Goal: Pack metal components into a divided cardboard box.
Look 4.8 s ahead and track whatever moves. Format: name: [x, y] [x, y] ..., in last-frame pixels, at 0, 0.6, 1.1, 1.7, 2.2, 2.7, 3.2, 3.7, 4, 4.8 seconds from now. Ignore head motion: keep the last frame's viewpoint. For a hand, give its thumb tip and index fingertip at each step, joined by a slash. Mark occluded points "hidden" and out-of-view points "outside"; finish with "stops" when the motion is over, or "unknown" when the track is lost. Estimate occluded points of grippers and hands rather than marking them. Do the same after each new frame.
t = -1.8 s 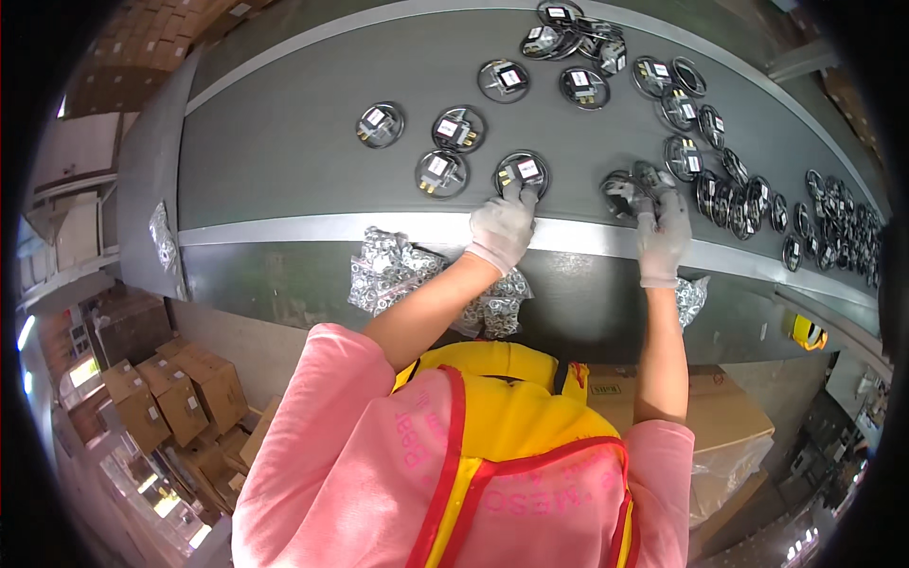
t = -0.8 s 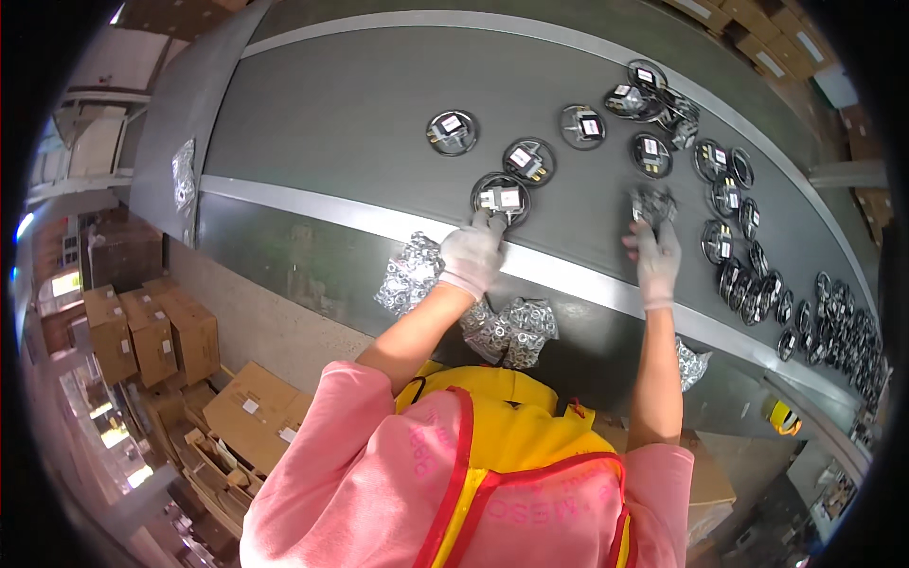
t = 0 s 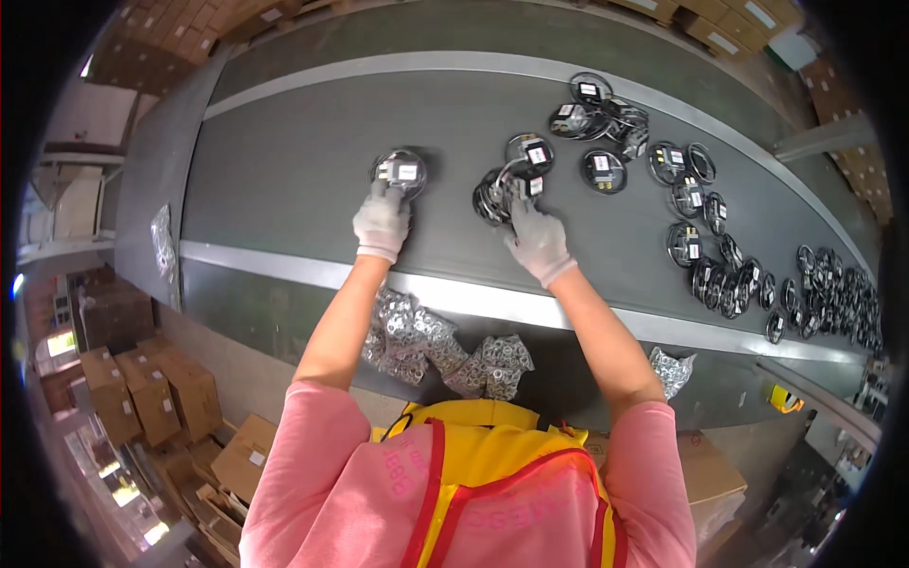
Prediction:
bunch of ring-shaped metal components: [399, 172] [515, 158] [513, 151] [419, 175] [366, 179] [360, 163] [358, 171] [399, 154] [363, 150] [595, 345]
bunch of ring-shaped metal components: [507, 192] [633, 172] [645, 183] [583, 148] [675, 169] [590, 165] [602, 186] [697, 217] [645, 236] [712, 508]
ring-shaped metal component: hidden hidden hidden [466, 138] [381, 60] stops
left hand: [402, 201]/[395, 192] [514, 187]/[513, 169] [503, 184]/[503, 170] [424, 194]/[428, 189] [372, 194]/[371, 189] [358, 182]/[357, 177] [381, 180]/[376, 172] [411, 180]/[408, 166] [383, 166]/[374, 153] [577, 375]/[591, 350]
right hand: [507, 230]/[515, 208] [599, 200]/[619, 182] [637, 190]/[643, 186] [566, 170]/[573, 161] [661, 188]/[671, 183] [593, 179]/[605, 176] [598, 204]/[612, 202] [681, 231]/[690, 233] [601, 247]/[642, 225] [695, 517]/[717, 518]

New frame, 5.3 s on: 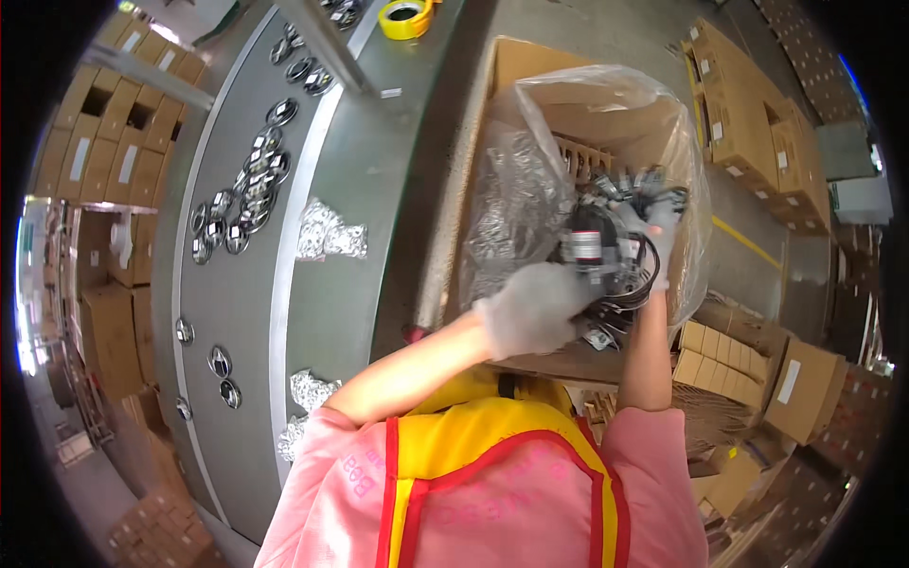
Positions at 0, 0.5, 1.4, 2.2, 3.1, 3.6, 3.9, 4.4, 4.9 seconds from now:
bunch of ring-shaped metal components: [604, 256] [496, 311] [504, 308] [506, 307] [507, 301] [506, 296] [508, 294] stops
bunch of ring-shaped metal components: [635, 195] [564, 300] [561, 317] [550, 315] [549, 317] [554, 312] [563, 318] [567, 320] [532, 306]
left hand: [566, 319]/[582, 296] [503, 311]/[497, 289] [484, 299]/[488, 306] [495, 301]/[490, 309] [487, 292]/[479, 286] [491, 286]/[484, 271] [500, 276]/[496, 256] [500, 269]/[503, 243] [500, 280]/[506, 241]
right hand: [618, 206]/[634, 188] [579, 291]/[587, 292] [588, 316]/[599, 310] [573, 307]/[586, 302] [573, 310]/[580, 317] [561, 316]/[570, 298] [569, 313]/[574, 314] [566, 308]/[571, 315] [547, 305]/[559, 297]

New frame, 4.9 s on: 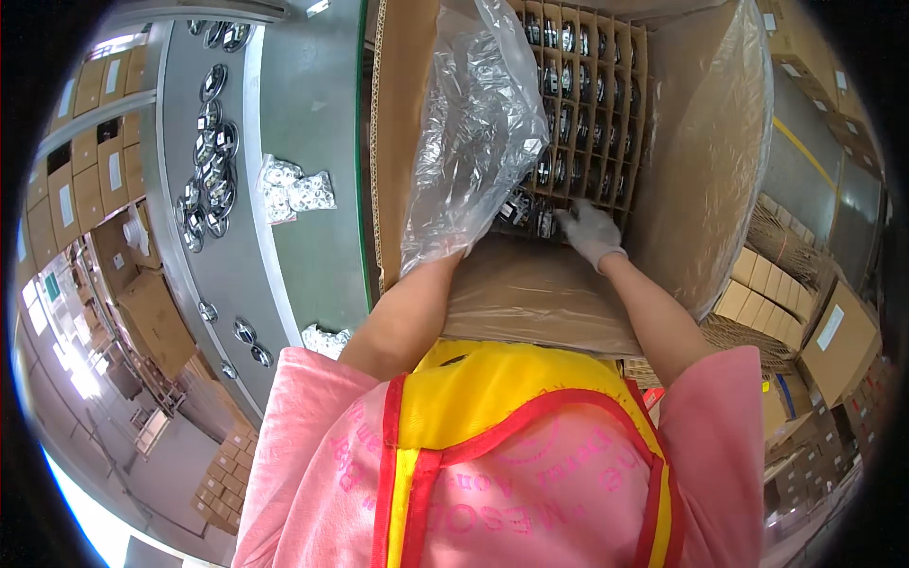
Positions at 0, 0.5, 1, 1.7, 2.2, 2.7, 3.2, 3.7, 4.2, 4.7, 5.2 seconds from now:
bunch of ring-shaped metal components: [516, 209] [519, 207] [518, 204] [503, 209] [483, 206] [483, 206] [492, 198] [500, 191] [521, 183] [502, 202] hidden
bunch of ring-shaped metal components: [551, 222] [570, 219] [562, 221] hidden hidden hidden hidden hidden hidden hidden hidden
clear plastic box liner: [476, 135] [476, 135] [476, 135] [476, 135] [446, 96] [398, 35] [370, 127] stops
left hand: [497, 208]/[502, 159] [503, 201]/[513, 153] [476, 179]/[498, 138] [482, 194]/[475, 154] [457, 117]/[454, 101] [412, 103]/[390, 70] [481, 136]/[487, 103] [500, 198]/[485, 181] [519, 186]/[516, 163] [500, 192]/[494, 182] [489, 193]/[485, 180]
right hand: [568, 222]/[584, 209] [574, 224]/[584, 215] [562, 225]/[567, 232] [531, 214]/[538, 215] [510, 228]/[524, 228] [507, 225]/[519, 221] [544, 199]/[538, 197] [541, 185]/[537, 172] [540, 185]/[537, 180] [532, 210]/[544, 209] [532, 196]/[535, 201]

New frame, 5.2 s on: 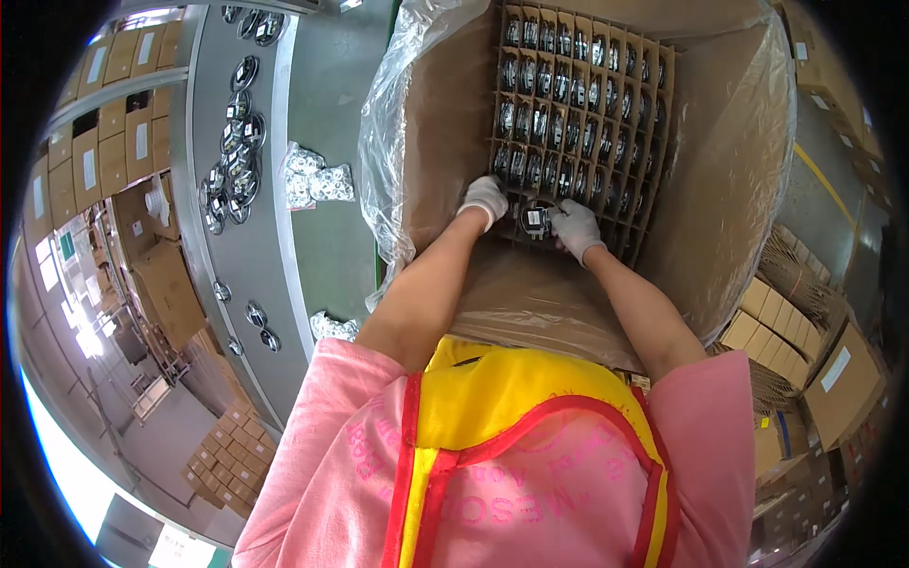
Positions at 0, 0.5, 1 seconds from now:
left hand: [509, 204]/[506, 190] [537, 237]/[535, 228] [499, 163]/[498, 156]

